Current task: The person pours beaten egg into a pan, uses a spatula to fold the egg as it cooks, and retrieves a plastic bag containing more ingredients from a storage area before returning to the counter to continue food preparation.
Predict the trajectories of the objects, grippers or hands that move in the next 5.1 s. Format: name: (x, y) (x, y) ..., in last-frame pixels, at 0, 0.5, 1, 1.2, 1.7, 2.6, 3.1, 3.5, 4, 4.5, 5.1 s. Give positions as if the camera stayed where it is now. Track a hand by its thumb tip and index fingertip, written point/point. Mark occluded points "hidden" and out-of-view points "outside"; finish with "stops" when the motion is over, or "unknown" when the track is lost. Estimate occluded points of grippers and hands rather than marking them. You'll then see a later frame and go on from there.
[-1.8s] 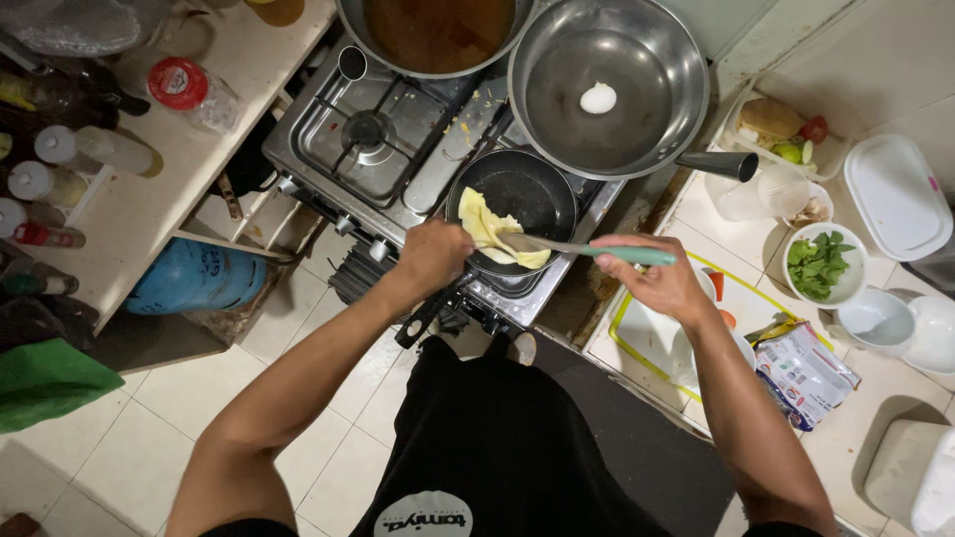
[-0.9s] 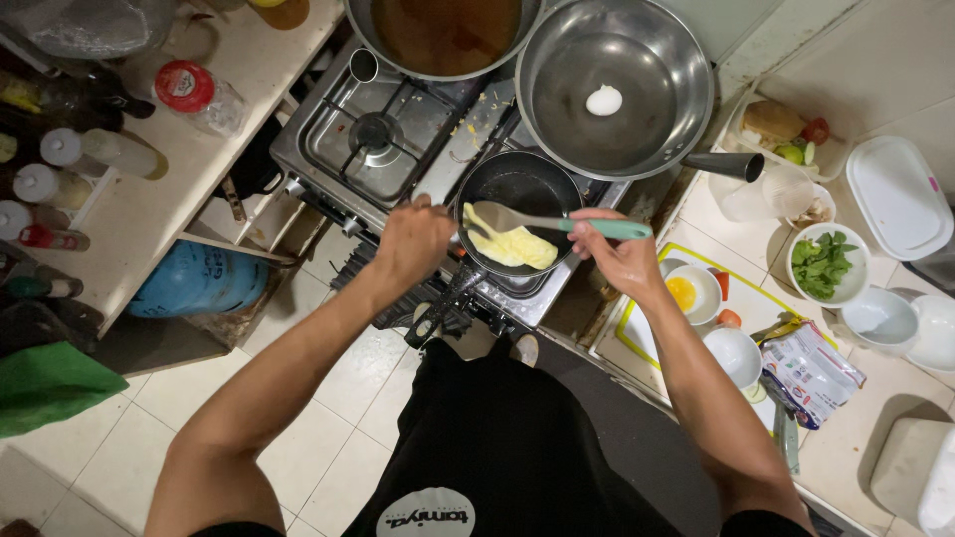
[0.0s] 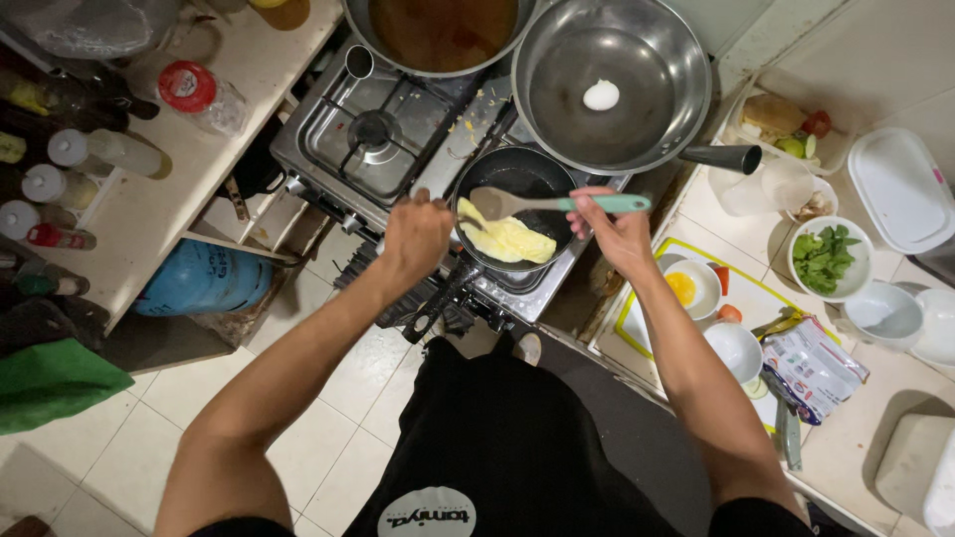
spatula with mint-green handle: (558, 204) (564, 235) (607, 231) (590, 252) (571, 242) (574, 186) (571, 193) (566, 238) (586, 240) (582, 259) (582, 248)
metal spoon: (460, 219) (463, 246) (462, 230) (463, 224) (469, 199) (467, 194) (469, 210) (471, 244) (467, 243) (473, 234) (469, 232)
folded yellow omelette: (507, 239) (507, 243) (512, 234) (511, 235) (513, 214) (514, 215) (514, 222) stops
left hand: (439, 216)/(445, 219) (439, 259)/(444, 256) (454, 246)/(443, 238) (444, 239)/(456, 230) (453, 219)/(453, 213) (447, 210)/(461, 197) (450, 217)/(457, 214) (446, 265)/(453, 261) (444, 258)/(445, 256) (447, 253)/(449, 249) (446, 245)/(447, 242)
right hand: (583, 198)/(575, 196) (581, 234)/(574, 228) (613, 242)/(611, 230) (595, 269)/(587, 254) (572, 263)/(567, 243) (590, 187)/(584, 180) (597, 191)/(588, 184) (577, 248)/(573, 235) (598, 253)/(594, 237) (595, 288)/(577, 265) (591, 273)/(575, 247)

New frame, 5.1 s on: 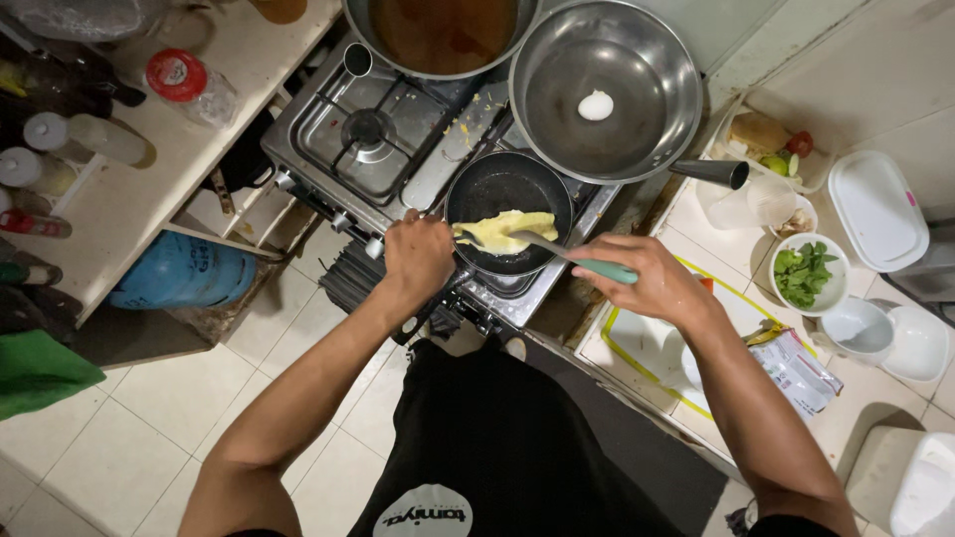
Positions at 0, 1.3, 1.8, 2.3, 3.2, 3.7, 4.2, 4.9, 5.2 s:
spatula with mint-green handle: (570, 255) (593, 196) (578, 205) (557, 271) (588, 231) (770, 301) (696, 306) (608, 253) (573, 249)
metal spoon: (458, 236) (465, 226) (462, 228) (442, 223) (491, 253) (448, 242) (432, 254) (428, 245) (427, 242)
folded yellow omelette: (504, 231) (508, 230) (506, 237) (501, 252) (515, 244) (503, 243) stops
small white egg bowl: (676, 294) (676, 294) (676, 294) (676, 294) (676, 294) (676, 294) (668, 300) (556, 229) (504, 208)
left hand: (435, 248)/(435, 245) (446, 234)/(449, 235) (445, 230)/(451, 231) (413, 225)/(418, 227) (473, 257)/(479, 256) (440, 235)/(445, 224) (425, 281)/(412, 287) (404, 263)/(408, 258) (402, 256)/(404, 250)
right hand: (578, 280)/(563, 254) (608, 199)/(609, 189) (601, 202)/(596, 197) (568, 293)/(564, 269) (599, 236)/(595, 226) (815, 299)/(813, 301) (690, 303)/(702, 312) (589, 241)/(603, 238) (534, 222)/(546, 218)

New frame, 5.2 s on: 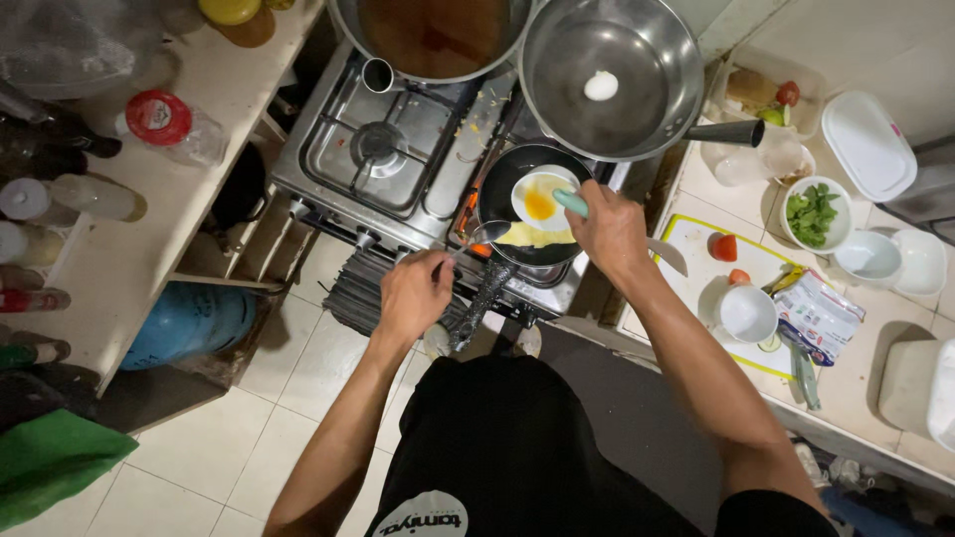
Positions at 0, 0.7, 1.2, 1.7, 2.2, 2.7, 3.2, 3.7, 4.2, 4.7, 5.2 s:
spatula with mint-green handle: (615, 227) (590, 220) (598, 215) (614, 218) (650, 221) (673, 217) (716, 316) (763, 316) (640, 260) (612, 228) (630, 212)
metal spoon: (469, 245) (447, 244) (453, 249) (462, 255) (477, 256) (486, 258) (490, 241) (481, 207) (494, 251) (484, 224) (497, 222)
folded yellow omelette: (531, 236) (531, 236) (531, 236) (531, 236) (531, 236) (531, 236) (531, 236) (531, 236) (538, 233) (533, 200) (532, 203)
small white egg bowl: (546, 198) (515, 201) (521, 198) (539, 200) (580, 201) (624, 198) (702, 259) (736, 254) stops
left hand: (448, 262)/(446, 257) (429, 266)/(428, 261) (434, 274)/(432, 269) (443, 278)/(439, 272) (455, 279)/(454, 272) (466, 278)/(463, 273) (470, 259)/(465, 258) (461, 233)/(459, 229) (482, 260)/(475, 266) (476, 248)/(471, 247) (487, 242)/(486, 240)
right hand: (570, 207)/(584, 201) (539, 212)/(548, 204) (545, 214)/(551, 198) (560, 212)/(567, 199) (596, 210)/(605, 198) (642, 195)/(656, 188) (710, 274)/(712, 286) (783, 279)/(764, 276) (650, 291)/(639, 263) (626, 252)/(611, 228) (643, 237)/(632, 209)

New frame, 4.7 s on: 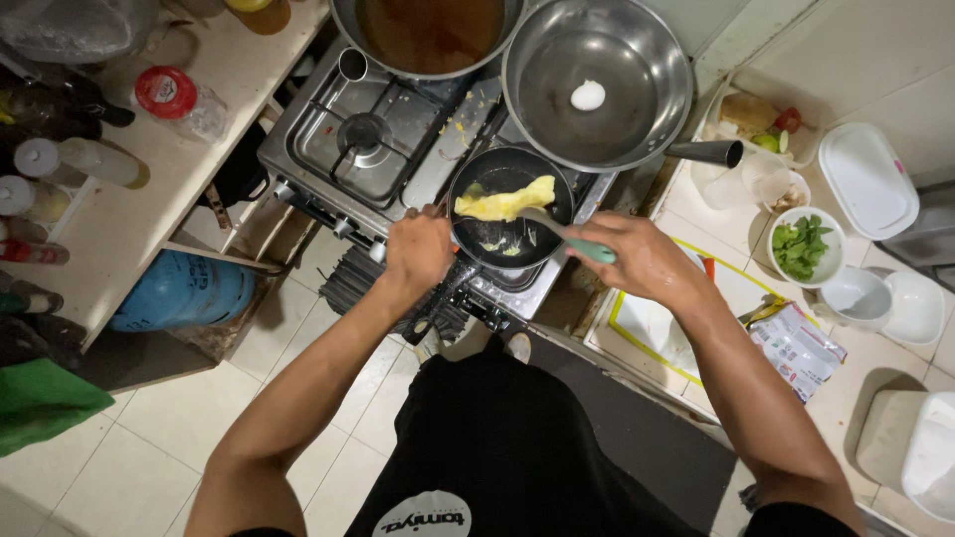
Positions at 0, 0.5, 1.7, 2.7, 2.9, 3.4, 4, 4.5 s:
spatula with mint-green handle: (564, 233) (585, 219) (564, 231) (608, 179) (559, 172) (524, 182) (572, 212) (590, 257)
left hand: (441, 243)/(437, 241) (452, 238)/(453, 236) (441, 246)/(440, 238) (444, 237)/(448, 230) (447, 228)/(451, 226) (445, 232)/(445, 228) (451, 232)/(456, 217) (439, 242)/(433, 219)
right hand: (577, 259)/(562, 233) (596, 246)/(586, 216) (567, 251)/(560, 231) (631, 184)/(627, 176) (574, 187)/(571, 173) (524, 198)/(522, 181) (576, 230)/(577, 208) (617, 250)/(621, 260)

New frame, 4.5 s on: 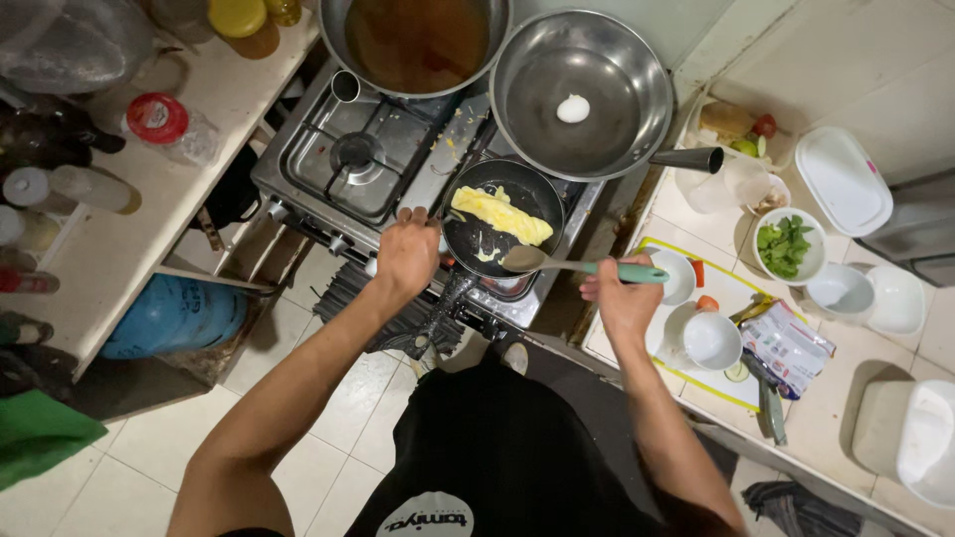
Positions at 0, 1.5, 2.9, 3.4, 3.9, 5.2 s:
spatula with mint-green handle: (582, 265) (571, 242) (577, 234) (547, 202) (578, 199) (588, 208)
metal spoon: (445, 218) (455, 209) (456, 209) (465, 208) (458, 223) (472, 235)
folded yellow omelette: (501, 215) (499, 190) (494, 187) (504, 191) (504, 208) (499, 219)
left hand: (434, 256)/(428, 234) (441, 237)/(443, 219) (444, 228)/(448, 215) (450, 229)/(459, 208) (441, 245)/(447, 226) (451, 259)/(458, 254)
right hand: (608, 258)/(612, 267) (597, 246)/(600, 252) (582, 250)/(585, 244) (552, 218)/(550, 199) (585, 211)/(583, 195) (616, 206)/(612, 205)

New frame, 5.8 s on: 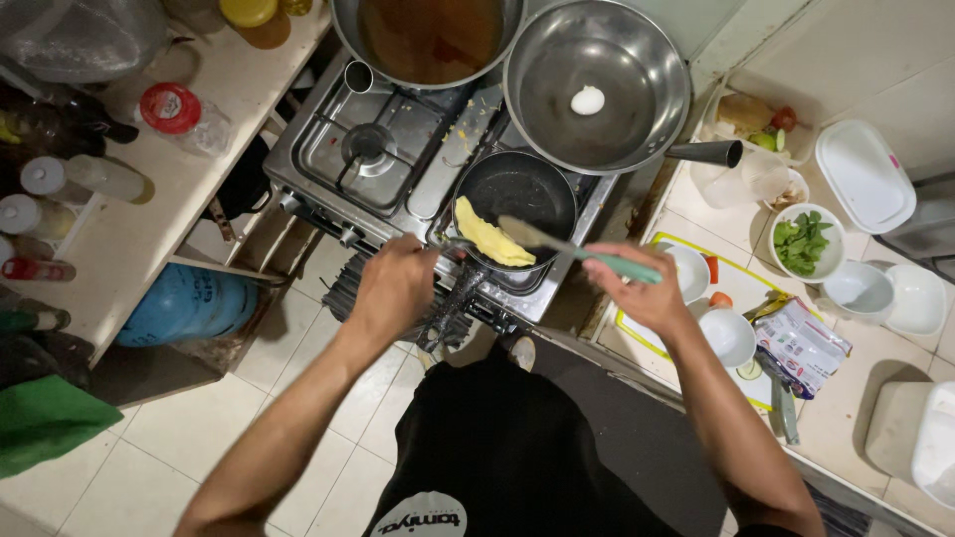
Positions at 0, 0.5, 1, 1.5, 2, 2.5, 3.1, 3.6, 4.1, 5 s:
spatula with mint-green handle: (577, 252) (590, 253) (564, 258) (577, 265) (598, 232) (570, 251) (663, 314) outside outside outside
metal spoon: (446, 243) (463, 226) (459, 195) (464, 211) (445, 220) (448, 240) (468, 263) (482, 275) (799, 515) outside
folded yellow omelette: (491, 237) (509, 220) (503, 222) (505, 225) (506, 221) (506, 221) (512, 222) (504, 223) (878, 489) outside
small black frying pan: (513, 210) (513, 210) (513, 210) (513, 210) (513, 210) (513, 210) (518, 209) (508, 210) (905, 484) outside
left hand: (420, 268)/(430, 261) (443, 249)/(450, 241) (443, 216)/(449, 204) (444, 224)/(452, 218) (441, 253)/(451, 247) (419, 264)/(425, 254) (453, 294)/(455, 310) (456, 311)/(459, 318) (757, 504)/(758, 521) outside
right hand: (587, 264)/(583, 249) (591, 273)/(590, 253) (570, 282)/(567, 258) (576, 288)/(574, 270) (614, 242)/(612, 233) (603, 254)/(595, 252) (693, 333)/(687, 327) outside outside outside

